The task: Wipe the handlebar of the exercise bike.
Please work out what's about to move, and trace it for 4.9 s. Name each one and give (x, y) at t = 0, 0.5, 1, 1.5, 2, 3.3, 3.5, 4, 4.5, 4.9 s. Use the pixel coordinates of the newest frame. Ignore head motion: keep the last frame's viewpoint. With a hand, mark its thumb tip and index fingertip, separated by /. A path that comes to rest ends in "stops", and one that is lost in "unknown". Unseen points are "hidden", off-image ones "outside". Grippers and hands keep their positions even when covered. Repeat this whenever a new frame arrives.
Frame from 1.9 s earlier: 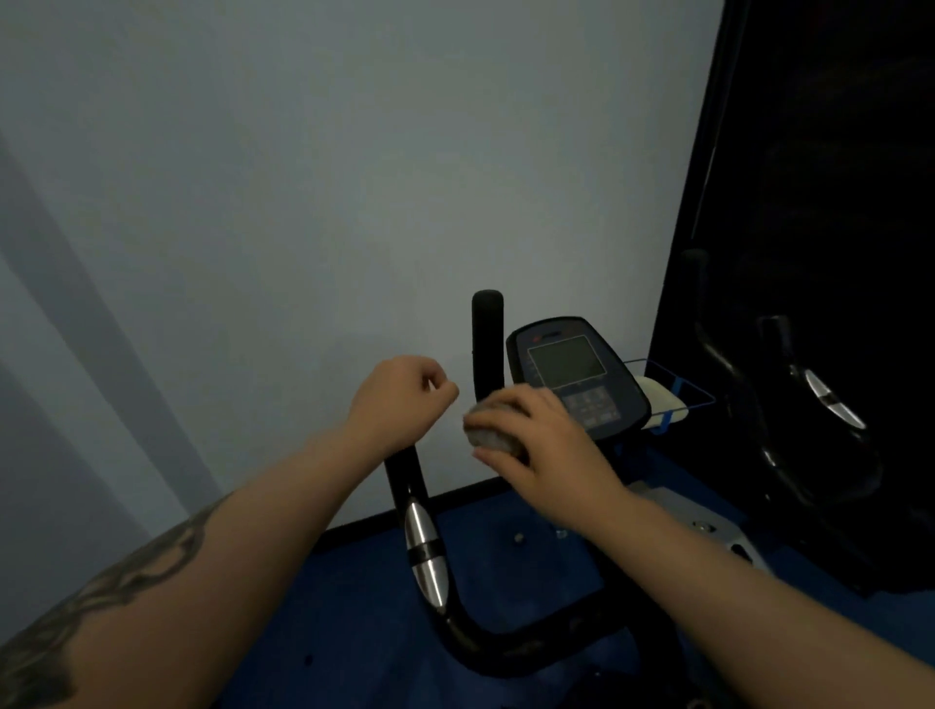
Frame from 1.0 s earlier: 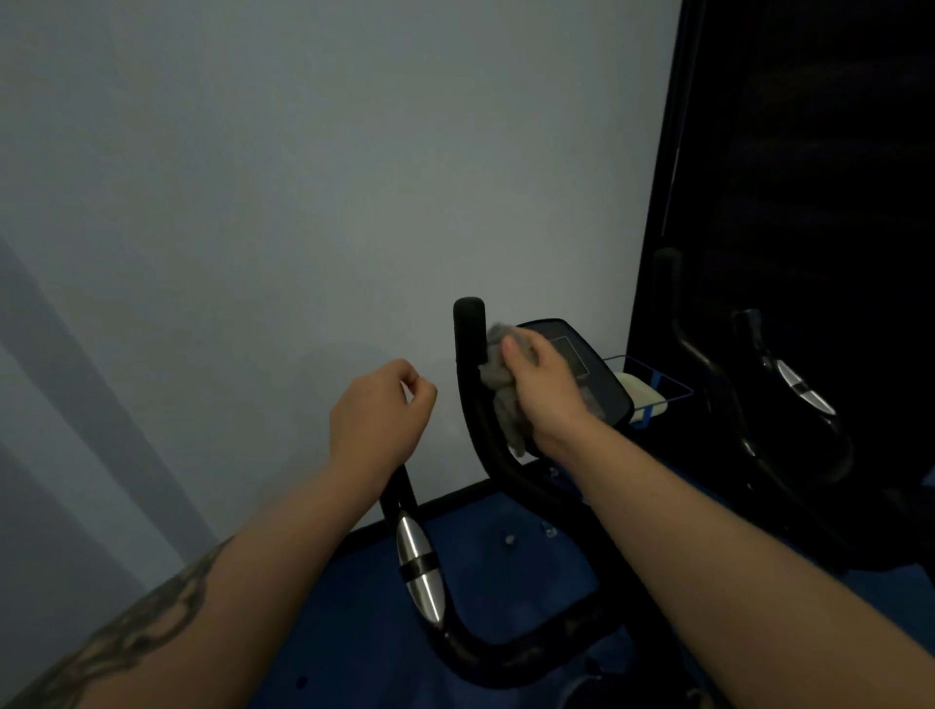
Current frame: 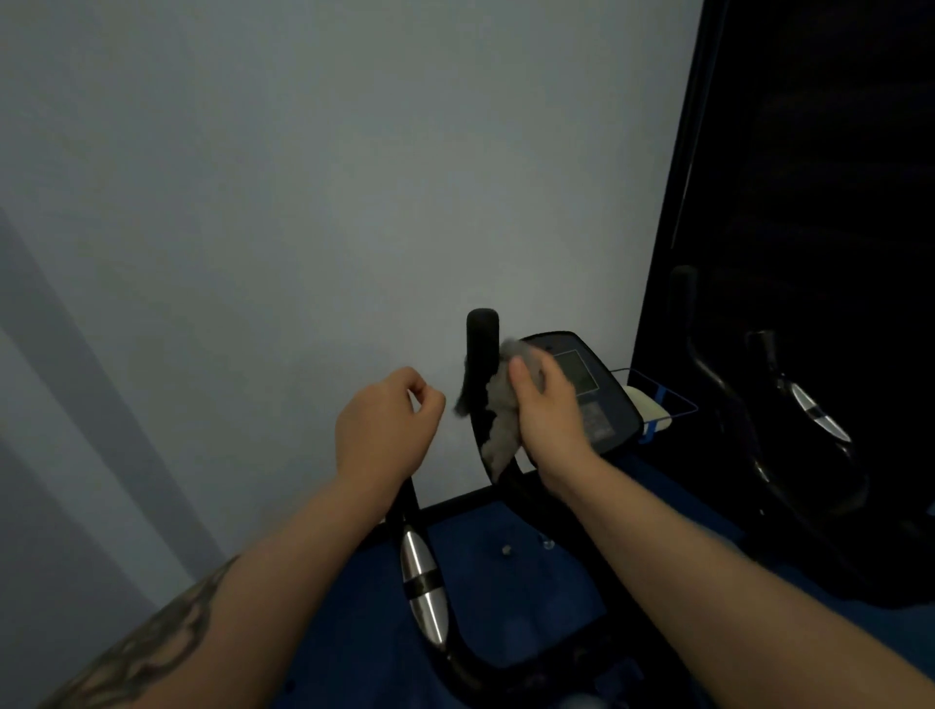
gray cleaning cloth: (504, 398) (505, 317) (473, 328) (462, 384) (467, 428) (513, 458) (528, 488) (587, 523) (605, 547) (632, 609)
left hand: (426, 387)/(426, 407) (427, 388)/(426, 405) (417, 386)/(418, 405) (418, 387)/(418, 405) (411, 386)/(412, 407) (399, 399)/(415, 412) (431, 412)/(443, 415) (546, 503)/(577, 499) (595, 601)/(622, 587) (599, 679)/(620, 663)
right hand: (512, 355)/(504, 345) (495, 306)/(505, 272) (470, 378)/(458, 364) (452, 385)/(447, 371) (468, 463)/(455, 449) (497, 442)/(499, 425) (519, 488)/(510, 452) (579, 519)/(571, 495) (607, 561)/(594, 504) (635, 622)/(619, 551)

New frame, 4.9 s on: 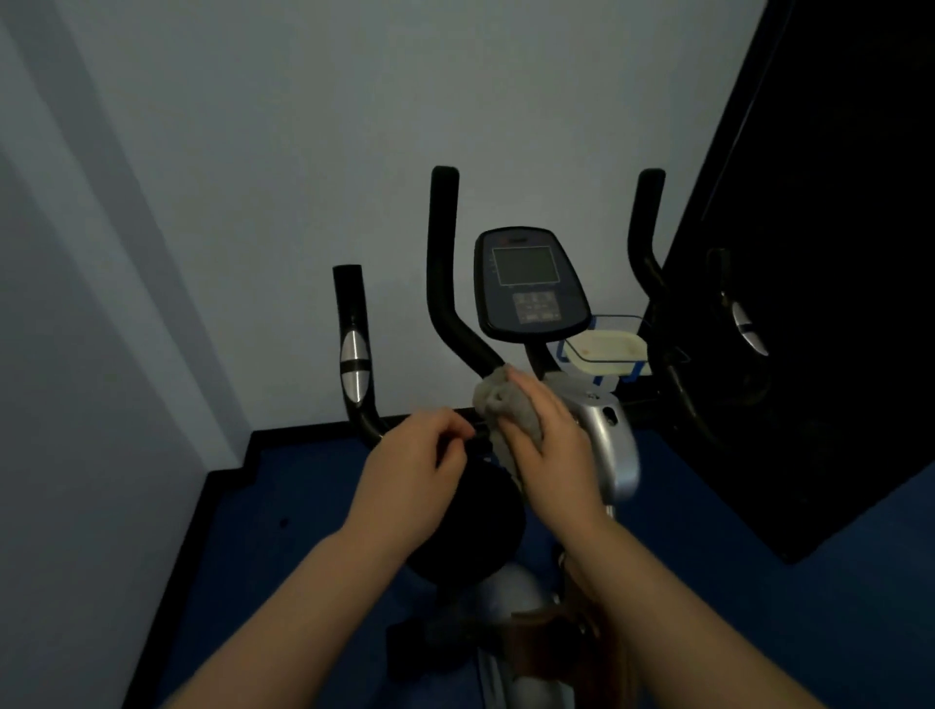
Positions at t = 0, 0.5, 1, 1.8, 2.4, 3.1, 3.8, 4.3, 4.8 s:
gray cleaning cloth: (504, 406) (520, 444) (534, 417) (513, 423) (533, 402) (540, 428) (539, 427) (543, 456) (537, 470)
left hand: (460, 435)/(478, 429) (457, 449)/(476, 451) (469, 448)/(472, 462) (478, 439)/(472, 468) stops
right hand: (503, 414)/(507, 366) (512, 480)/(516, 422) (546, 442)/(533, 413) (507, 434)/(503, 400) (544, 409)/(542, 367) (552, 407)/(531, 376) (552, 417)/(534, 394) (534, 386)/(512, 384) (538, 383)/(523, 382)

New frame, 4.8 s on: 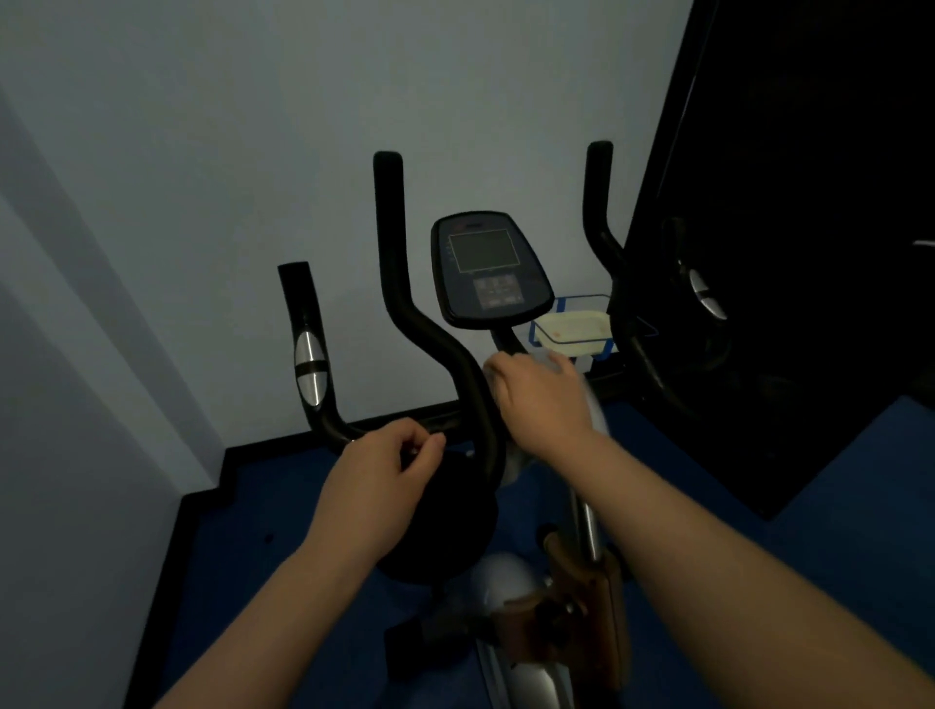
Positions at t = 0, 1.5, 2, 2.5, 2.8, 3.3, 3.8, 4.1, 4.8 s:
gray cleaning cloth: (510, 456) (498, 425) (463, 388) (416, 420) (415, 415) (393, 429) (375, 427) (370, 429) (341, 435)
left hand: (442, 432)/(437, 463) (416, 432)/(429, 450) (411, 442)/(422, 465) (379, 450)/(400, 494) (373, 456)/(396, 503) (376, 464)/(403, 497) (377, 465)/(397, 507) (368, 459)/(393, 512) (361, 466)/(391, 516)
right hand: (503, 368)/(489, 369) (482, 438)/(478, 407) (466, 400)/(447, 347) (419, 427)/(400, 406) (410, 425)/(402, 397) (392, 434)/(366, 402) (373, 441)/(359, 419) (364, 437)/(366, 421) (323, 420)/(338, 410)

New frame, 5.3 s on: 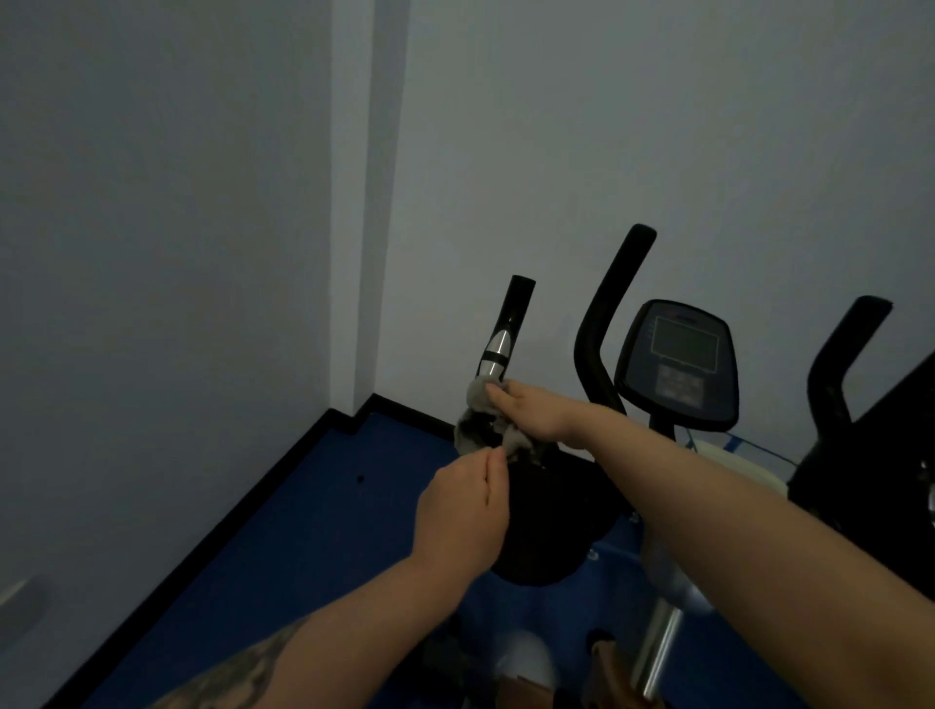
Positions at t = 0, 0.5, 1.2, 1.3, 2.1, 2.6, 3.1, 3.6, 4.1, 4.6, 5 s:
gray cleaning cloth: (485, 414) (494, 358) (501, 348) (503, 321) (514, 280) (504, 301) (501, 335) (490, 353) (493, 428) (481, 400) (479, 399)
right hand: (484, 383)/(488, 393) (506, 316)/(520, 333) (505, 322)/(521, 328) (507, 300)/(524, 318) (516, 271)/(526, 275) (507, 288)/(524, 306) (494, 309)/(510, 325) (465, 354)/(509, 353) (489, 440)/(506, 445) (474, 394)/(483, 421) (471, 393)/(481, 415)

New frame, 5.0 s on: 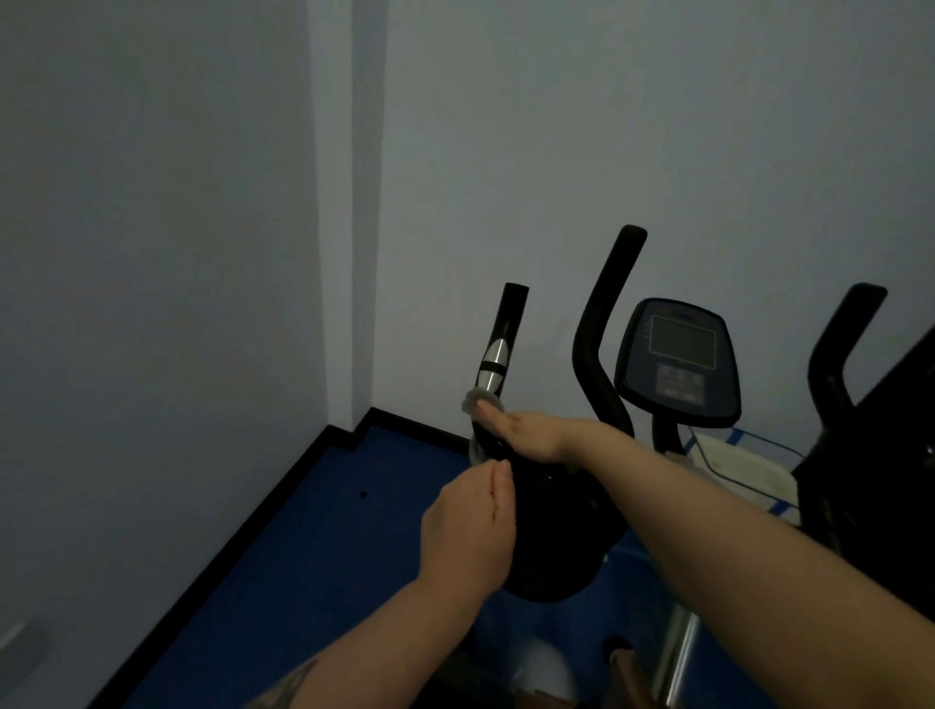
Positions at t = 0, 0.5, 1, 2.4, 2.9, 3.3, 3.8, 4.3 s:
gray cleaning cloth: (479, 409) (484, 420) (497, 430) (491, 437) (483, 430) (483, 430) (505, 436) (498, 431)
right hand: (471, 404)/(482, 426) (473, 419)/(474, 431) (494, 431)/(490, 439) (475, 424)/(488, 448) (465, 396)/(482, 413) (468, 398)/(472, 422) (493, 443)/(507, 447) (480, 435)/(492, 445)

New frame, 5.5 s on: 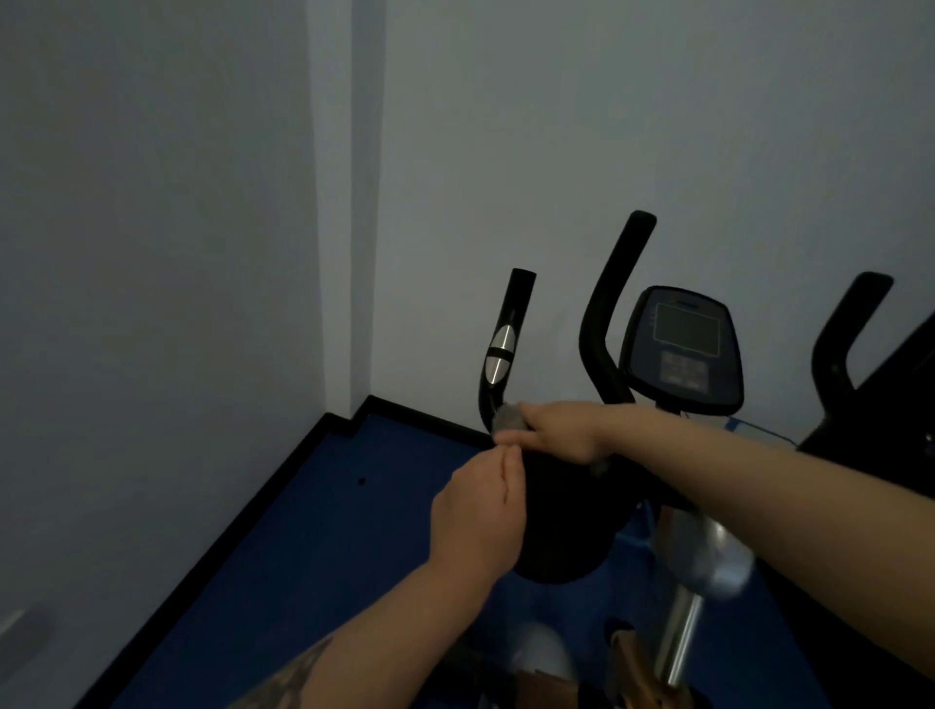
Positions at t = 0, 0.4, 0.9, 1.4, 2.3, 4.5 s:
gray cleaning cloth: (508, 420) (484, 394) (506, 352) (488, 363) (480, 401) (503, 322)
right hand: (492, 435)/(511, 426) (489, 332)/(495, 367) (496, 288)/(521, 306) (490, 312)/(517, 314) (478, 372)/(482, 387) (499, 292)/(530, 301)

